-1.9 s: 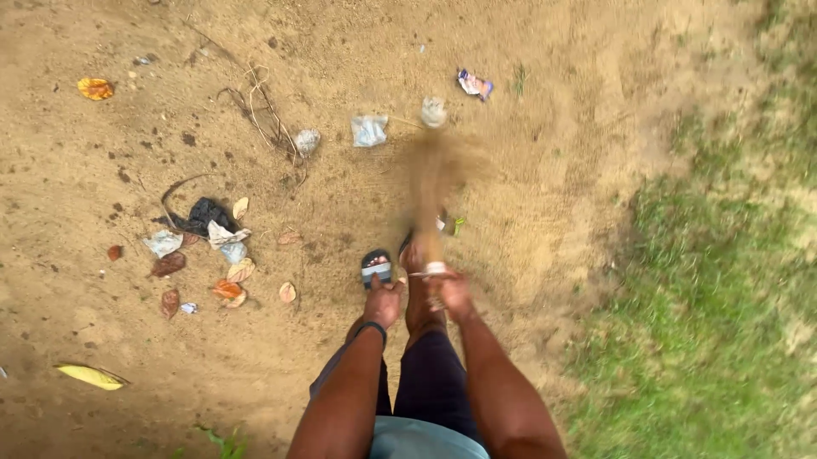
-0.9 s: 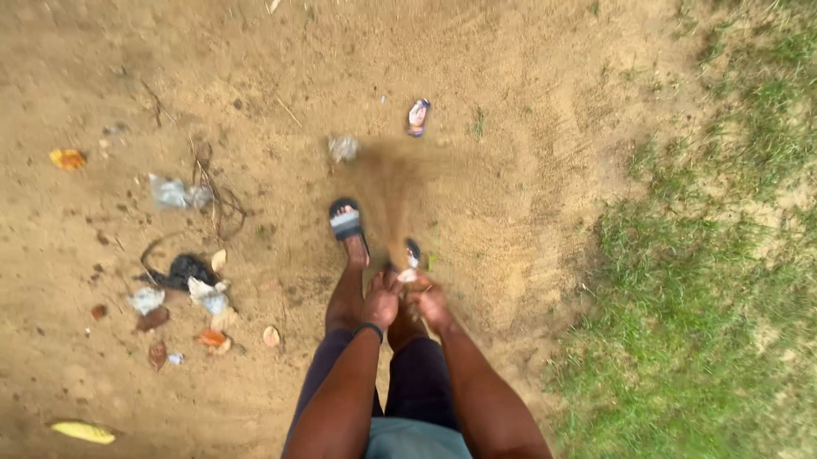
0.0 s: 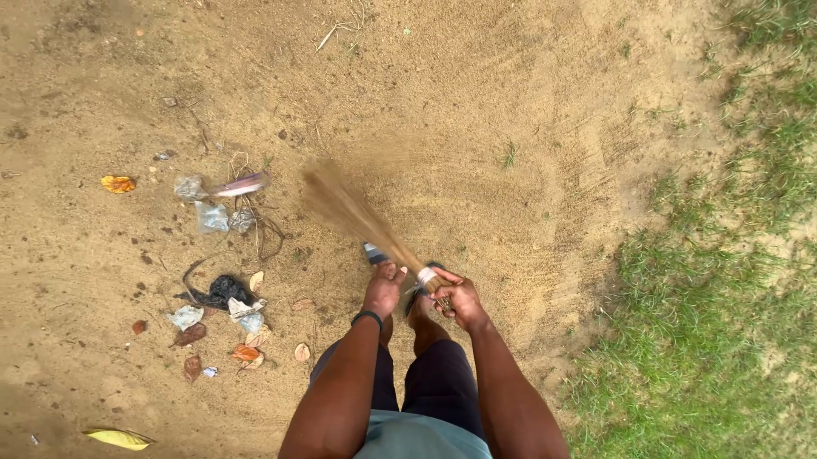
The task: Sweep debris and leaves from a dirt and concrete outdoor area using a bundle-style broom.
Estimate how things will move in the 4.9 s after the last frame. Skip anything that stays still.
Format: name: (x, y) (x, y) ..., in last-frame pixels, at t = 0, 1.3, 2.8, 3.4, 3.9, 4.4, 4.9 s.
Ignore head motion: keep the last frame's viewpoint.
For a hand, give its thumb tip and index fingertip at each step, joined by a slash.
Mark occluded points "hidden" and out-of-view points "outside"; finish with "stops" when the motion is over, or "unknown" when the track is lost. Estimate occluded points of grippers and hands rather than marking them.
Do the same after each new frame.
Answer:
bundle stick broom: (379, 235) (567, 110) (324, 91) outside (281, 51) outside outside
blue and red snack wrapper: (240, 186) hidden (31, 221) stops
crumpled clear plastic scrap: (189, 187) (96, 187) stops
left hand: (403, 267)/(393, 264) (468, 187)/(455, 184) (367, 124)/(349, 135) (379, 96)/(366, 99) (350, 61)/(324, 86) (383, 20)/(376, 29) outside
right hand: (437, 294)/(435, 266) (565, 175)/(576, 160) (372, 134)/(372, 132) (473, 6)/outside (367, 70)/(355, 58) outside outside

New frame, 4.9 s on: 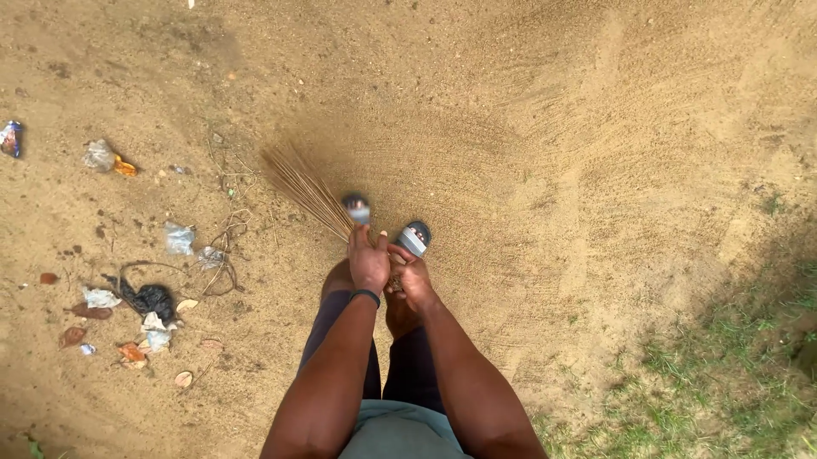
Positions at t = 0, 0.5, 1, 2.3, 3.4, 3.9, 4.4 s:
bundle stick broom: (329, 214) (534, 164) (316, 127) (413, 10) outside outside outside
left hand: (383, 234)/(365, 227) (409, 213)/(399, 207) (335, 171)/(337, 181) (391, 113)/(384, 103) (383, 3)/(382, 29) outside outside
right hand: (391, 272)/(387, 246) (503, 219)/(501, 211) (338, 192)/(334, 188) (455, 87)/(452, 82) outside outside outside

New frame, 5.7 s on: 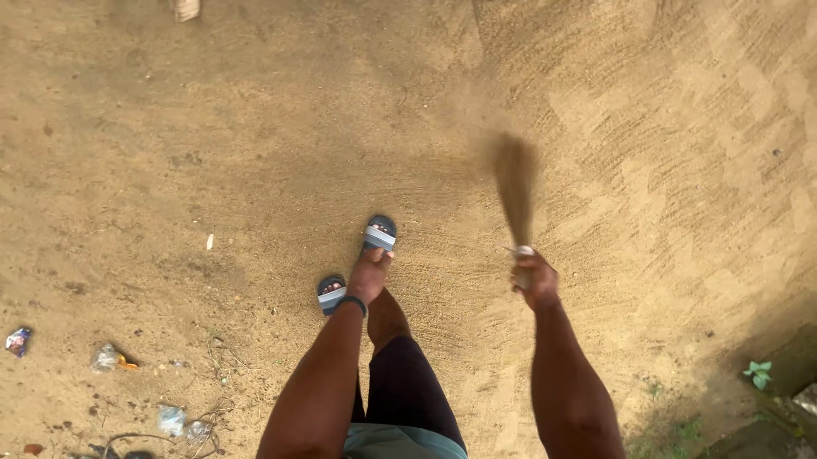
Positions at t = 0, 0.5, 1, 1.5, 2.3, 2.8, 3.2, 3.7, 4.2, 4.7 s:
bundle stick broom: (518, 210) (303, 225) (498, 148) (225, 170) (241, 78) (191, 87) outside (127, 38) outside outside
large tan dry leaf: (186, 9) (186, 9) (186, 9) (186, 9) (186, 9) (186, 9) (186, 9) outside outside outside
left hand: (392, 253)/(387, 249) (354, 262)/(351, 247) (333, 206)/(321, 200) (260, 205)/(246, 218) (245, 186)/(255, 198) (214, 173)/(225, 171) (226, 72)/(238, 88) (207, 65)/(210, 80) (230, 51)/(234, 45) outside/(100, 16)
right hand: (520, 259)/(518, 250) (354, 276)/(352, 258) (494, 199)/(496, 188) (253, 226)/(258, 208) (255, 134)/(253, 136) (256, 145)/(266, 123) outside (199, 56)/(205, 54) outside outside

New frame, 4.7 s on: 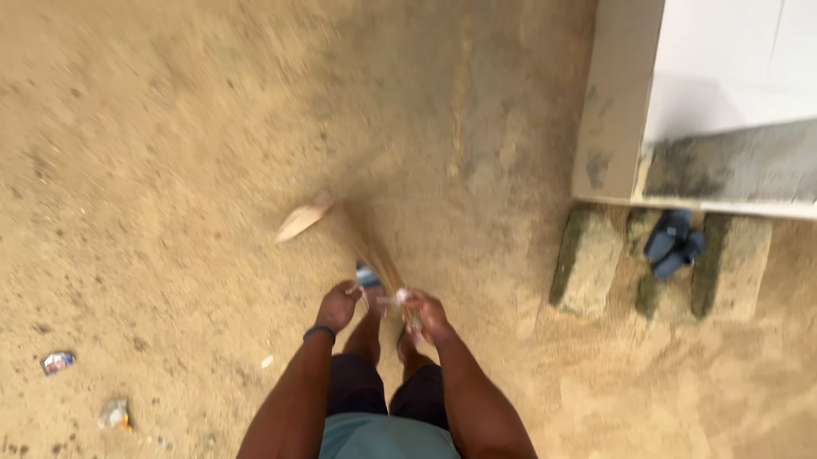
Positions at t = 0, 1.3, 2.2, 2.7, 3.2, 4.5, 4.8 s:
bundle stick broom: (377, 261) (440, 129) outside outside (687, 10) outside outside
large tan dry leaf: (305, 218) (230, 230) stops
left hand: (361, 284)/(352, 278) (461, 160)/(443, 136) outside outside outside outside outside
right hand: (405, 299)/(405, 287) (468, 167)/(450, 141) outside outside outside outside outside

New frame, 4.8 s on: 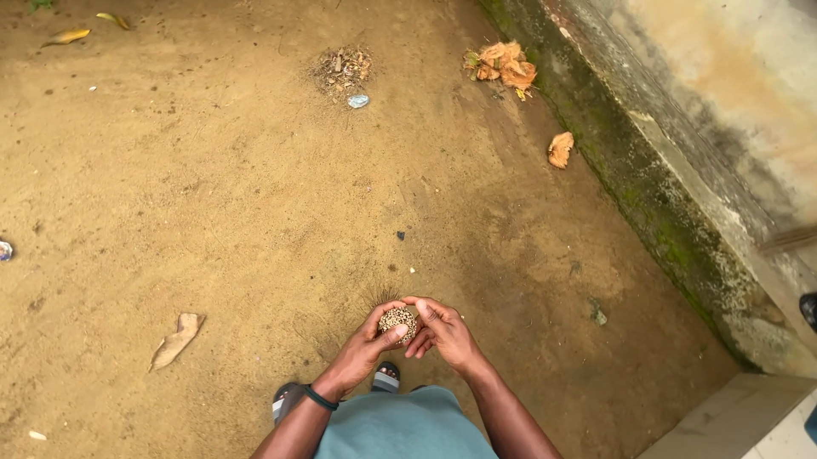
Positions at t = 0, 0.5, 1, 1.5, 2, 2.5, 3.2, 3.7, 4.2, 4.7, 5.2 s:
bundle stick broom: (396, 323) (385, 288) (276, 237) (205, 222) (230, 185) (266, 184) (242, 198) (196, 219) (137, 243) (171, 253) (217, 216)
left hand: (401, 327)/(405, 306) (387, 290)/(392, 274) (266, 227)/(287, 224) (202, 213)/(218, 207) (238, 177)/(241, 175) (265, 173)/(269, 175) (247, 192)/(252, 189) (202, 213)/(210, 205) (120, 229)/(145, 224) (149, 241)/(175, 238) (208, 211)/(226, 206)
right hand: (423, 303)/(403, 303) (404, 273)/(385, 280) (296, 222)/(284, 229) (223, 205)/(215, 216) (258, 160)/(251, 168) (288, 166)/(279, 175) (257, 180)/(251, 189) (213, 202)/(210, 208) (147, 223)/(144, 234) (184, 230)/(176, 241) (222, 194)/(220, 198)

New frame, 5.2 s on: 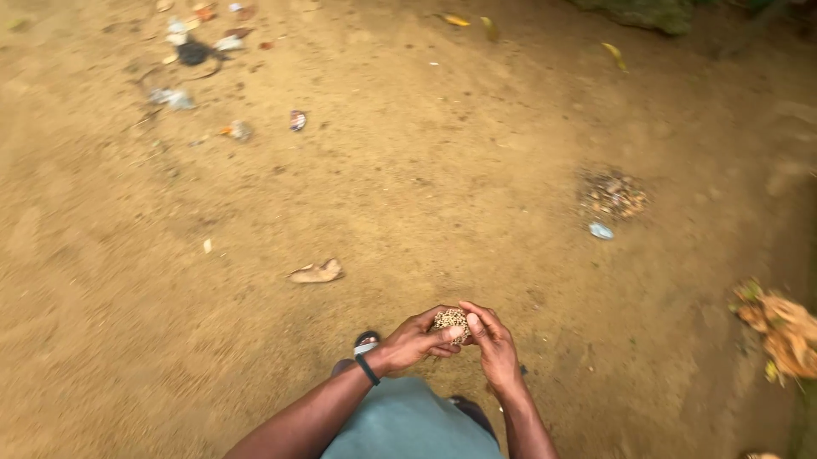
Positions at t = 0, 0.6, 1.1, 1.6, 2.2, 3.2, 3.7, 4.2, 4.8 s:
bundle stick broom: (451, 324) (633, 383) (700, 295) (770, 217) outside outside outside outside outside
left hand: (453, 327)/(461, 316) (649, 392)/(643, 378) (706, 323)/(699, 318) (798, 234)/(783, 236) outside outside outside outside outside
right hand: (472, 317)/(464, 306) (675, 398)/(645, 379) (723, 323)/(707, 306) (794, 241)/(773, 234) outside outside outside outside outside

